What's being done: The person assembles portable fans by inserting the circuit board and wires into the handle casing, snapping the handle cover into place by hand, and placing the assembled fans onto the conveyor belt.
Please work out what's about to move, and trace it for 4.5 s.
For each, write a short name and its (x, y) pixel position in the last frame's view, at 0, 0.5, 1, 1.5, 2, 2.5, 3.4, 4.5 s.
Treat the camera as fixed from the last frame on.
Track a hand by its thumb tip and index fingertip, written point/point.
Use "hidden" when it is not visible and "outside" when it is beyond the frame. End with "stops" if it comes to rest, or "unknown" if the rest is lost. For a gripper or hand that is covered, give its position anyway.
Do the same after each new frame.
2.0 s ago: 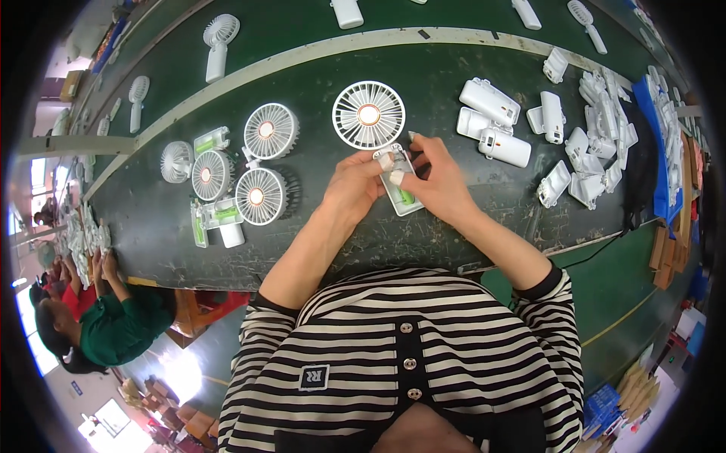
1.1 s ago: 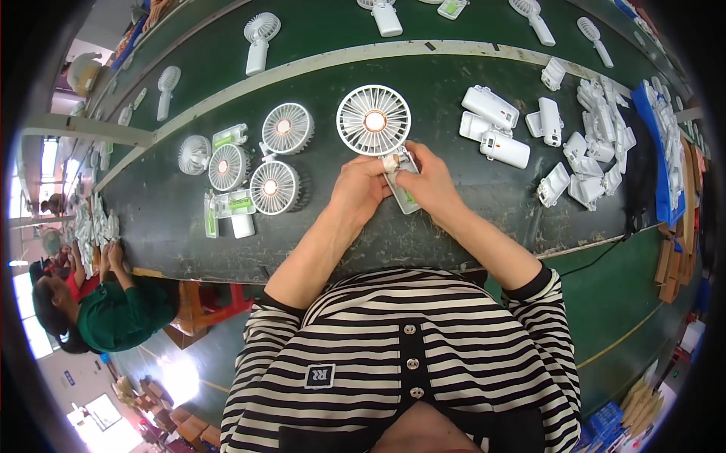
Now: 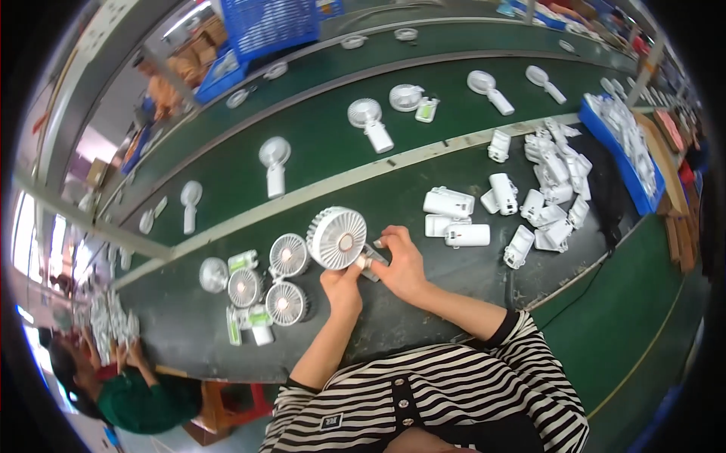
white handheld fan: (344, 245) (360, 257) (366, 259) (365, 256) (365, 259) (364, 254) hidden (369, 263)
white handheld fan: (410, 100) (422, 94) (416, 99) (334, 215) (311, 215) stops
white handle cover: (467, 236) (467, 236) (467, 236) (467, 236) (467, 236) (467, 236) (442, 240) (416, 279)
white handle cover: (449, 203) (449, 203) (449, 203) (449, 203) (449, 203) (449, 203) (431, 208) (436, 194)
white handle cover: (439, 225) (439, 225) (439, 225) (439, 225) (439, 225) (439, 225) (426, 231) (433, 243)
left hand: (361, 258)/(358, 249) (368, 271)/(376, 269) (373, 277)/(381, 275) (352, 270)/(368, 264) (373, 273)/(382, 270) (377, 275)/(382, 270) unknown
right hand: (375, 260)/(383, 244) (422, 127)/(433, 120) (393, 133)/(397, 125) (303, 283)/(287, 259) (397, 317)/(383, 285) (386, 313)/(380, 284) (442, 225)/(440, 216) (421, 296)/(427, 259)

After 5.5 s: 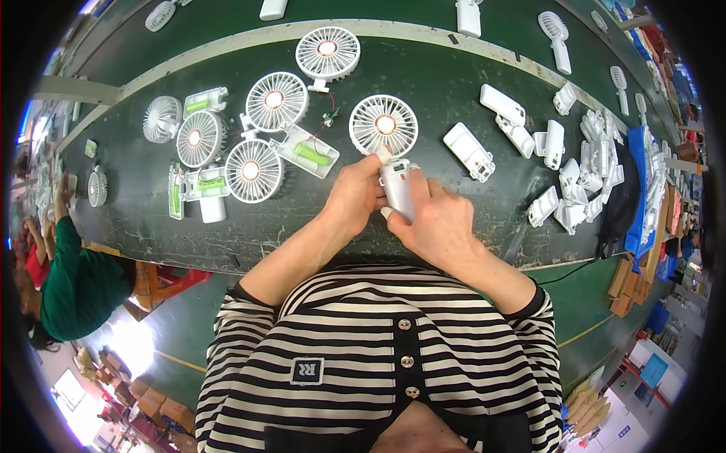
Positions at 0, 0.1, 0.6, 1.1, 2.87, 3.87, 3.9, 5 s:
white handheld fan: (387, 143) (387, 142) (385, 142) (372, 139) (463, 0) (504, 12) stops
white handheld fan: (161, 16) (161, 16) (161, 16) (161, 16) (161, 16) outside outside (417, 119)
left hand: (383, 148)/(399, 158) (386, 149)/(400, 158) (400, 161)/(404, 165) (398, 162)/(403, 161) (428, 150)/(410, 162) (441, 169)/(429, 175) (440, 167)/(428, 174) (349, 145)/(362, 137)
right hand: (399, 213)/(418, 171) (399, 213)/(419, 170) (398, 230)/(421, 177) (400, 206)/(406, 190) (479, 27)/(492, 12) outside outside (414, 142)/(429, 127)

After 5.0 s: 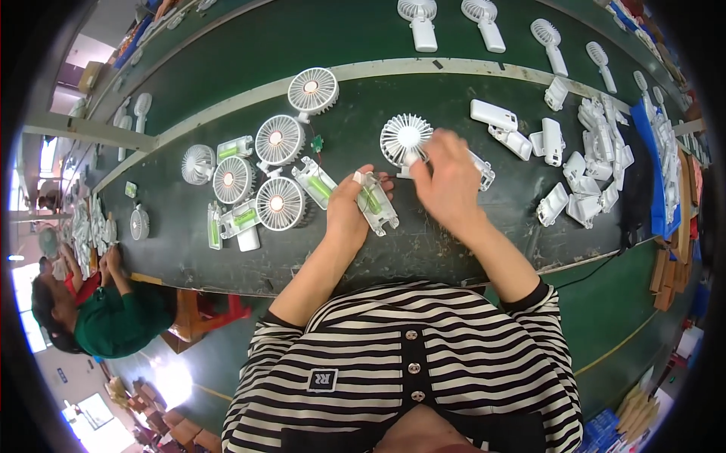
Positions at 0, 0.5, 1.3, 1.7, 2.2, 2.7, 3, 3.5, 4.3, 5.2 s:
white handheld fan: (405, 143) (399, 129) (413, 121) (416, 125) (387, 156) (399, 150) (396, 149) (401, 160) (397, 152) (392, 162)
left hand: (360, 175)/(372, 167) (355, 229)/(354, 211) (392, 205)/(392, 186) (370, 191)/(376, 185) (393, 205)/(393, 184) (384, 173)/(390, 179) (379, 165)/(392, 178) (397, 190)/(406, 198) (386, 174)/(400, 174) (382, 173)/(398, 174)
right hand: (411, 164)/(423, 148) (394, 153)/(422, 101) (437, 120)/(400, 113) (436, 128)/(412, 122) (401, 166)/(403, 136) (413, 164)/(414, 134) (423, 186)/(423, 169) (405, 202)/(401, 189) (413, 199)/(413, 193) (421, 189)/(414, 180)

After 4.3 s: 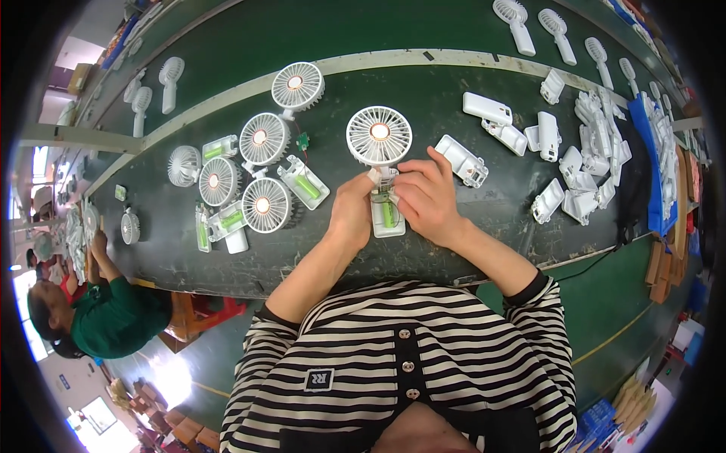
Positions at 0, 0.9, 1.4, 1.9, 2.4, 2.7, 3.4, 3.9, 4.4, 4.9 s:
white handheld fan: (381, 152) (382, 160) (382, 158) (381, 162) (383, 165) (383, 165) (387, 165) (386, 167) stops
left hand: (374, 171)/(388, 170) (370, 170)/(387, 170) (369, 173)/(386, 171) (366, 177)/(384, 177) (388, 196)/(393, 190) (392, 209)/(397, 190) (393, 214)/(399, 194) (385, 193)/(394, 192) stops
right hand: (402, 196)/(402, 190) (410, 186)/(403, 177) (409, 188)/(401, 178) (406, 196)/(398, 185) (403, 204)/(399, 194) (406, 207)/(404, 196) (410, 206)/(408, 198) (407, 205)/(406, 199) (389, 151)/(384, 124) (394, 153)/(395, 125)

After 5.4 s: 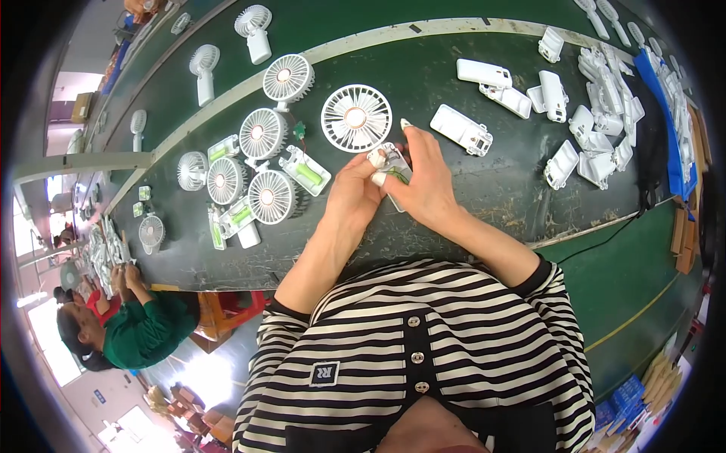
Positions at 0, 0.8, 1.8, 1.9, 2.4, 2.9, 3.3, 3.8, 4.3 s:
white handheld fan: (363, 135) (371, 136) (357, 151) (356, 152) (356, 157) (343, 156) (345, 156) (350, 155) (347, 148)
white handle cover: (483, 74) (483, 74) (436, 176) (437, 178) (443, 178) (408, 198) stops
white handle cover: (461, 130) (437, 119) (463, 130) stops
left hand: (377, 152)/(385, 146) (377, 156)/(385, 153) (383, 175)/(393, 174) (383, 175)/(394, 174) (392, 177)/(403, 178) (374, 163)/(396, 167) (374, 162)/(396, 165) (391, 168)/(404, 171) (385, 164)/(399, 163)
right hand: (385, 176)/(406, 131) (440, 127)/(437, 95) (463, 179)/(478, 184) (463, 195)/(477, 180) (456, 203)/(460, 165) (419, 223)/(418, 182) (412, 223)/(410, 183) (410, 228)/(411, 182) (410, 219)/(424, 190)

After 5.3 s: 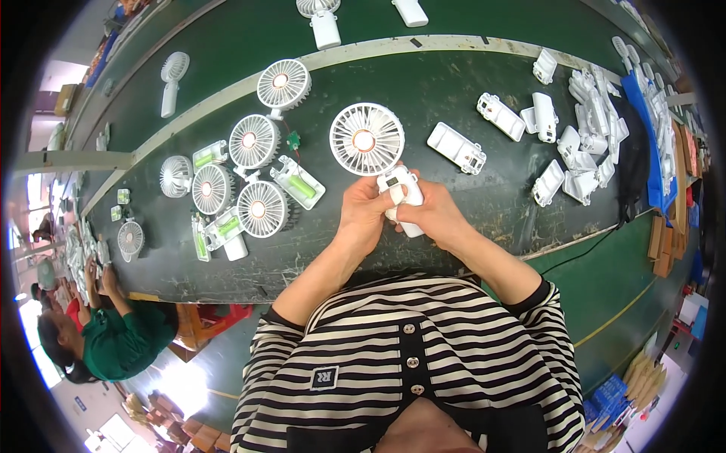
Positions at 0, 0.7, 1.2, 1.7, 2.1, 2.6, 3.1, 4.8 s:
white handheld fan: (284, 86) (284, 86) (284, 86) (289, 80) (391, 157) (433, 168) (432, 144) (369, 148)
white handheld fan: (373, 155) (353, 126) (250, 4) (286, 10) stops
white handle cover: (405, 200) (386, 182) hidden hidden hidden hidden hidden hidden
left hand: (400, 183)/(402, 166) (376, 159)/(385, 148) (264, 30)/(247, 25) (317, 94)/(282, 60) (404, 170)/(380, 117) (362, 197)/(371, 156) (388, 201)/(375, 174) (366, 166)/(375, 173)
right hand: (395, 210)/(389, 198) (386, 178)/(374, 175) (366, 174)/(368, 162) (374, 163)/(370, 156) (401, 161)/(405, 132) (443, 162)/(438, 137) (471, 138)/(424, 125) (408, 163)/(410, 131)

